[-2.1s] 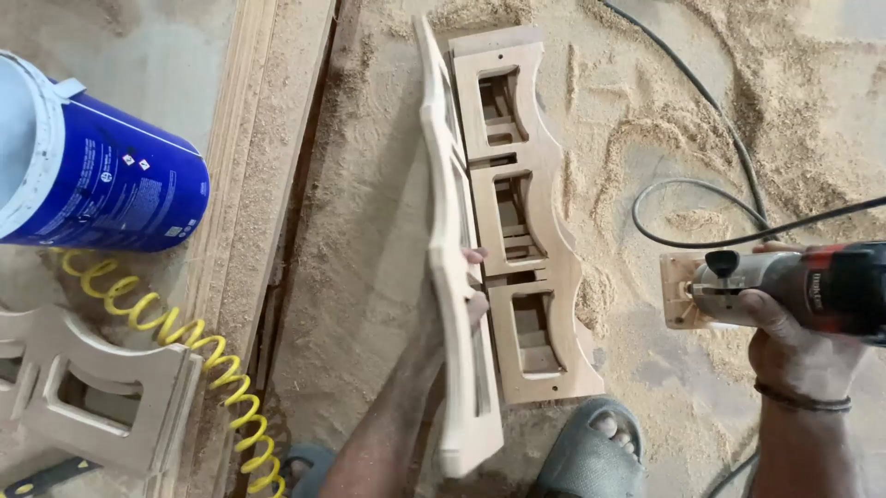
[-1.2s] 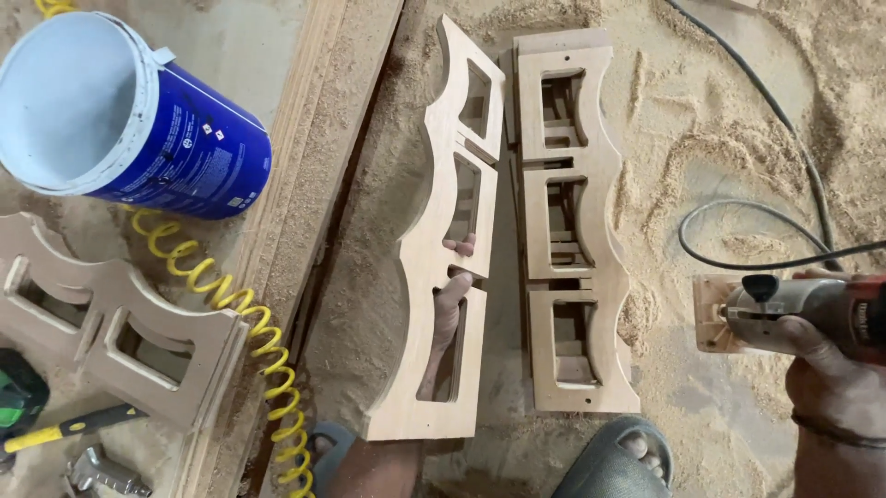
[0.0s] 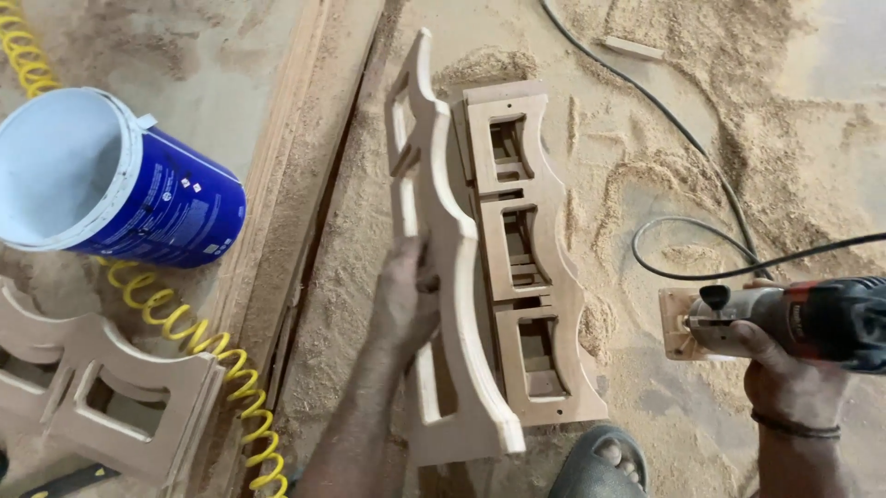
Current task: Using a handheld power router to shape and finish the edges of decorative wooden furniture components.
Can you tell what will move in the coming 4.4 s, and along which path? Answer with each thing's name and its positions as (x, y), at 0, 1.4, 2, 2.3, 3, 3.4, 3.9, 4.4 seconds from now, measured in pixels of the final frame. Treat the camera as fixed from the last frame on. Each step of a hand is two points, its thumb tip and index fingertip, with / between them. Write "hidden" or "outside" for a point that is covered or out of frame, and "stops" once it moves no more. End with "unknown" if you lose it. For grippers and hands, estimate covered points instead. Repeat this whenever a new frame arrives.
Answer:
carved wooden panel with three cutouts: (440, 235) (527, 233) (524, 228) (525, 232) (541, 253) stops
corded handheld trim router: (789, 321) (835, 342) (763, 361) (702, 411) (662, 419) (651, 413) (643, 410) (645, 399)
left hand: (437, 270)/(430, 229) (500, 168)/(491, 183) (555, 287)/(529, 251) (563, 302)/(535, 275) (568, 306)/(534, 277) (571, 307)/(538, 269) (569, 307)/(537, 271) (562, 296)/(534, 274)
right hand: (740, 329)/(782, 291) (781, 350)/(841, 305) (706, 372)/(749, 325) (646, 417)/(704, 374) (614, 416)/(659, 375) (613, 424)/(646, 376) (600, 415)/(640, 373) (606, 406)/(642, 361)

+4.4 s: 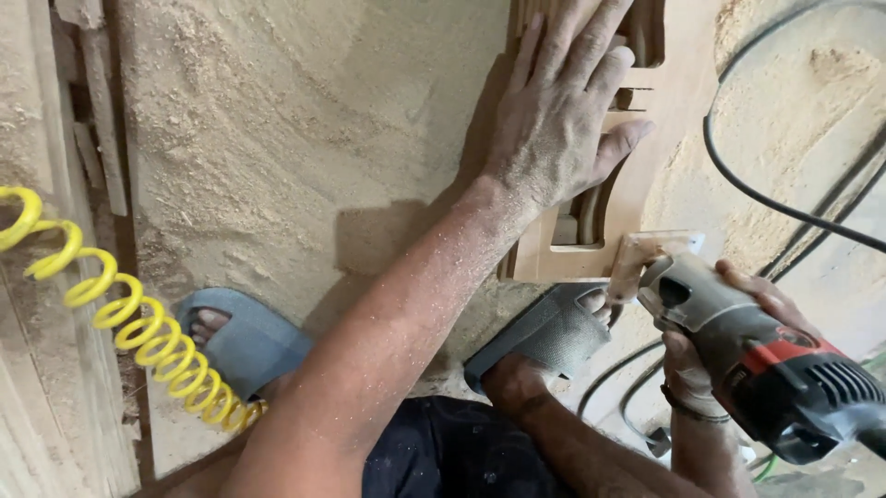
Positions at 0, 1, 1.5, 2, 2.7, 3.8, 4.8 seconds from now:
carved wooden panel with three cutouts: (644, 30) outside outside outside outside outside outside
corded handheld trim router: (755, 353) (805, 229) (884, 146) outside outside outside hidden
left hand: (652, 122)/(621, 64) (635, 92)/(628, 56) (626, 103)/(622, 61) (620, 111)/(621, 71) (638, 102)/(632, 52) (660, 86)/(649, 49) (644, 94)/(640, 51)
right hand: (674, 331)/(778, 298) (689, 201)/(840, 156) (745, 122)/outside (744, 61)/outside outside outside unknown

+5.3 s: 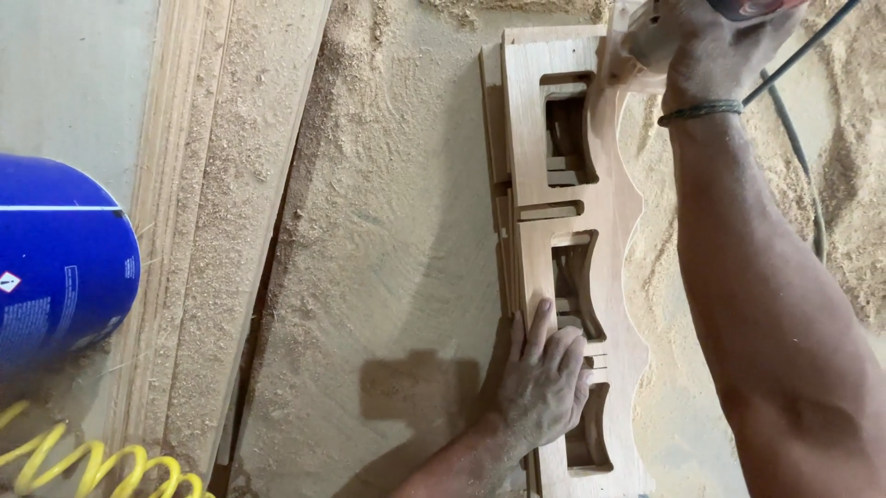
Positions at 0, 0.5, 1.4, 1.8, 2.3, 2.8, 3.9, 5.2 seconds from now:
carved wooden panel with three cutouts: (576, 281) (579, 281) (577, 297) (580, 314) (578, 306) (579, 303) (580, 304) (574, 300)
corded handheld trim router: (702, 16) (706, 5) (738, 169) (726, 159) (734, 57) (729, 26) (856, 324) (738, 238)
left hand: (589, 375)/(581, 339) (592, 375)/(583, 341) (592, 394)/(578, 362) (605, 428)/(580, 379) (599, 424)/(578, 382) (601, 419)/(578, 376) (598, 410)/(582, 362) (560, 403)/(565, 373)

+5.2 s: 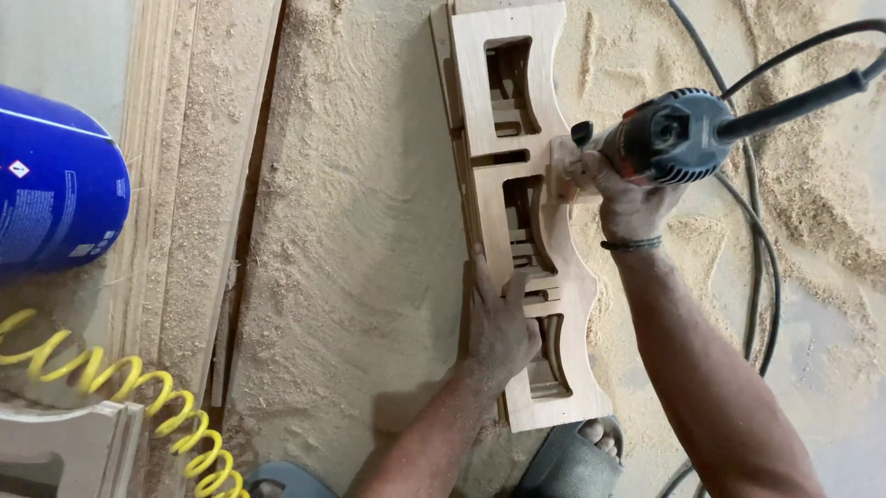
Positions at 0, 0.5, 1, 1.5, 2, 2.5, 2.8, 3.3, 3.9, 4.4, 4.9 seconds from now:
corded handheld trim router: (653, 142) (657, 123) (634, 80) (646, 46) (578, 82) (568, 89) (547, 93) (535, 82) (535, 11) outside outside
right hand: (569, 149)/(617, 125) (603, 135)/(677, 97) (579, 105)/(641, 66) (580, 69)/(638, 31) (510, 115)/(542, 83) (527, 140)/(538, 75) (491, 146)/(499, 117) (477, 116)/(501, 119) (485, 40)/(527, 5) outside (497, 2)/outside

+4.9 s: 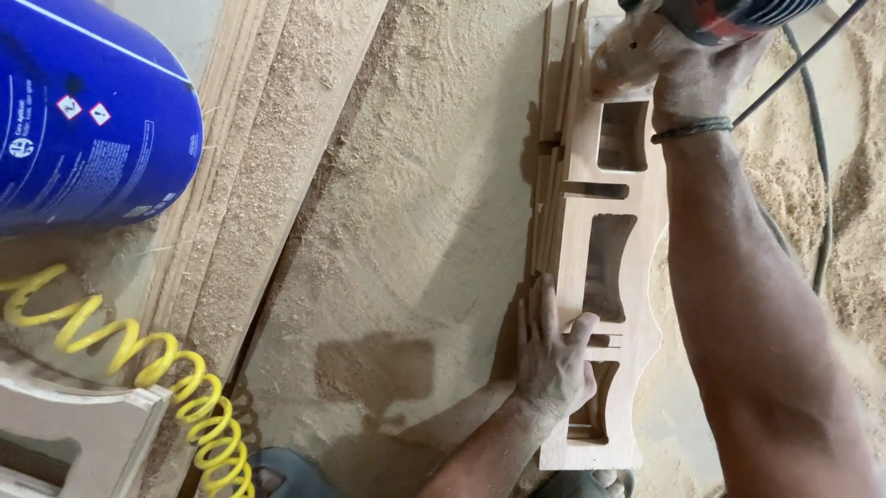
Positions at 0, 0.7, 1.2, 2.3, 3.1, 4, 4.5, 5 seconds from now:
corded handheld trim router: (699, 19) (744, 25) (752, 30) (741, 133) (741, 145) (762, 152) (710, 356) (686, 361)
left hand: (575, 360)/(589, 325) (574, 360)/(589, 325) (572, 360)/(589, 325) (572, 362)/(591, 326) (574, 360)/(589, 331) (574, 360)/(584, 300) (566, 400)/(518, 337) (572, 406)/(527, 337)
right hand: (651, 24)/outside (688, 27)/(766, 1) (675, 37)/(765, 5) (727, 140)/(737, 124) (648, 155)/(698, 132) (671, 157)/(726, 134) (628, 358)/(689, 316) (614, 369)/(667, 320)

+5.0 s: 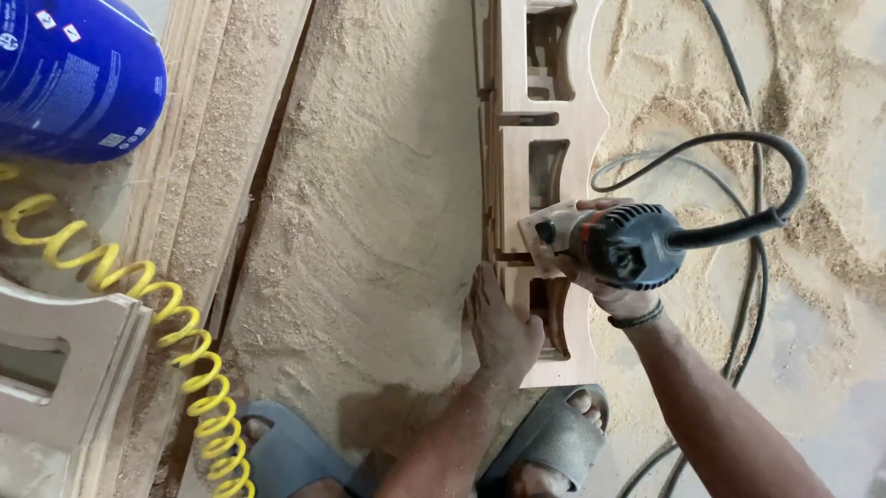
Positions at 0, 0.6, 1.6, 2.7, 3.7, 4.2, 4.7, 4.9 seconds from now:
corded handheld trim router: (609, 242) (582, 246) (587, 141) (620, 109) (620, 176) (627, 224) (632, 243) (632, 244)
right hand: (551, 263)/(589, 209) (524, 260)/(564, 208) (534, 167)/(556, 142) (538, 128)/(575, 104) (554, 190)/(582, 159) (563, 234)/(604, 189) (569, 253)/(613, 207) (564, 250)/(607, 208)

